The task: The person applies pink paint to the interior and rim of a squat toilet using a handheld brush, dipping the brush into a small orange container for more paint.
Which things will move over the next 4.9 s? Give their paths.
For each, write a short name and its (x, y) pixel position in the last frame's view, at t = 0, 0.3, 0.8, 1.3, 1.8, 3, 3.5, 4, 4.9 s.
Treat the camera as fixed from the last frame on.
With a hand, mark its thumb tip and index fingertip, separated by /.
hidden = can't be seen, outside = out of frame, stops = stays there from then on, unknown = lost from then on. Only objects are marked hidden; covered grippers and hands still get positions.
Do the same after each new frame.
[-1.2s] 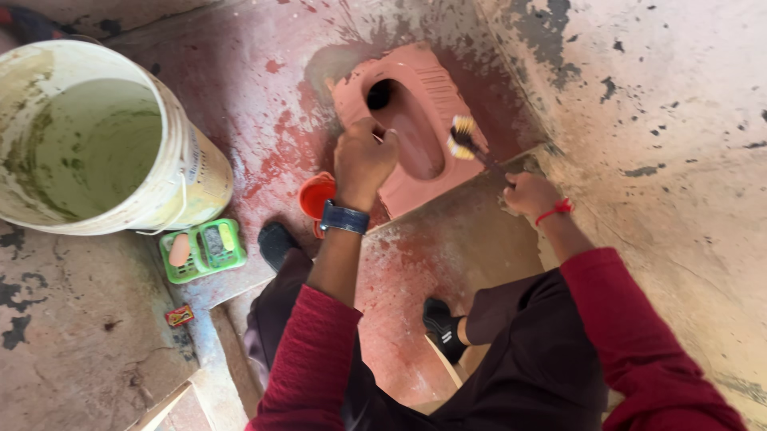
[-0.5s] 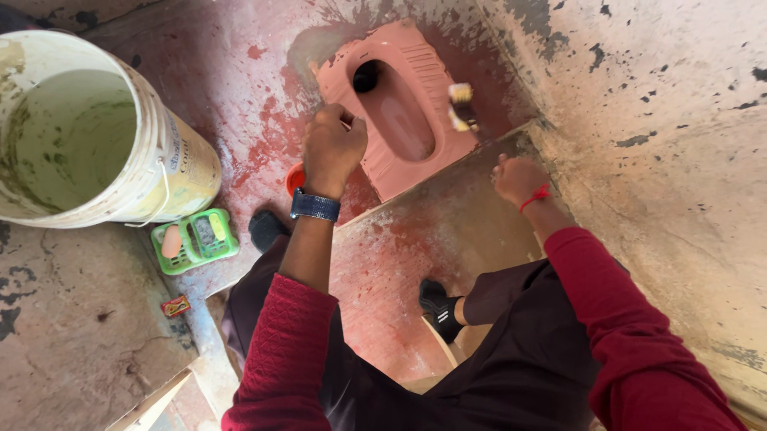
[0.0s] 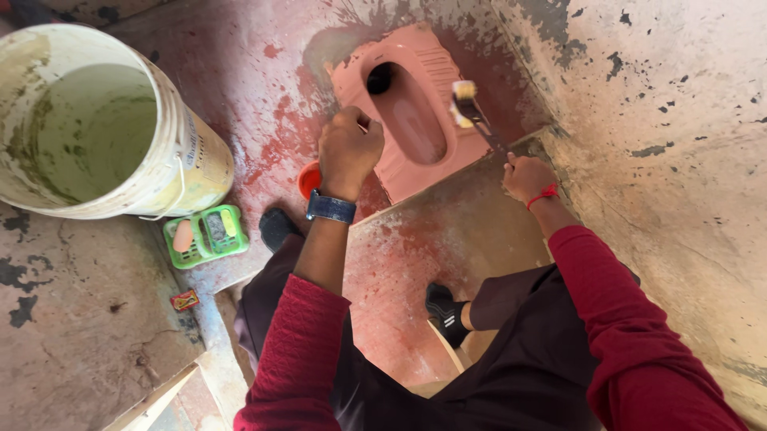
dark long-handled toilet brush: (482, 125) (480, 121) (471, 123) (481, 168) (465, 160) (483, 159) (486, 168) (424, 197) (408, 188)
left hand: (373, 121)/(368, 127) (377, 120)/(370, 127) (387, 126)/(381, 131) (388, 125)/(380, 131) (387, 136)/(380, 141) (390, 134)/(382, 138) (389, 134)/(381, 138) (379, 133)/(374, 137) (370, 133)/(367, 138)
right hand: (506, 164)/(510, 162) (503, 161)/(506, 155) (501, 164)/(503, 155) (502, 205)/(506, 202) (492, 205)/(494, 199) (499, 203)/(503, 194) (504, 209)/(508, 199) (459, 239)/(456, 222) (444, 229)/(440, 213)

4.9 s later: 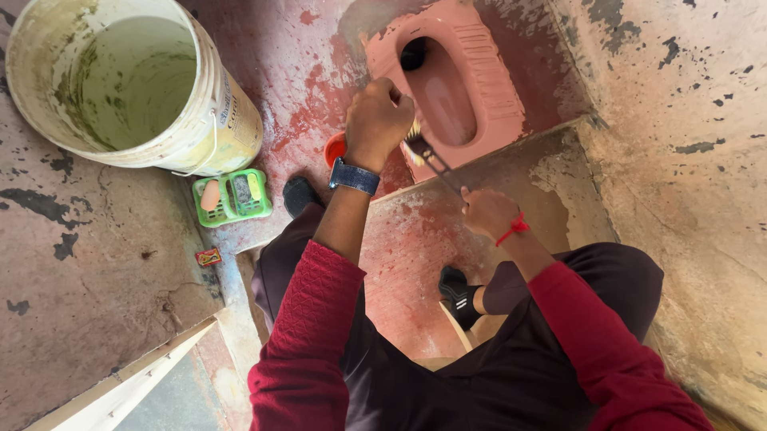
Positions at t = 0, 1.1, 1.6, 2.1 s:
dark long-handled toilet brush: (434, 163) (450, 167) (447, 153) (429, 172)
left hand: (403, 98)/(399, 104) (408, 99)/(399, 104) (405, 98)/(397, 103) (379, 80)/(377, 88)
right hand: (468, 208)/(465, 191) (487, 211)/(481, 192) (478, 205)/(476, 188) (421, 242)/(434, 217)

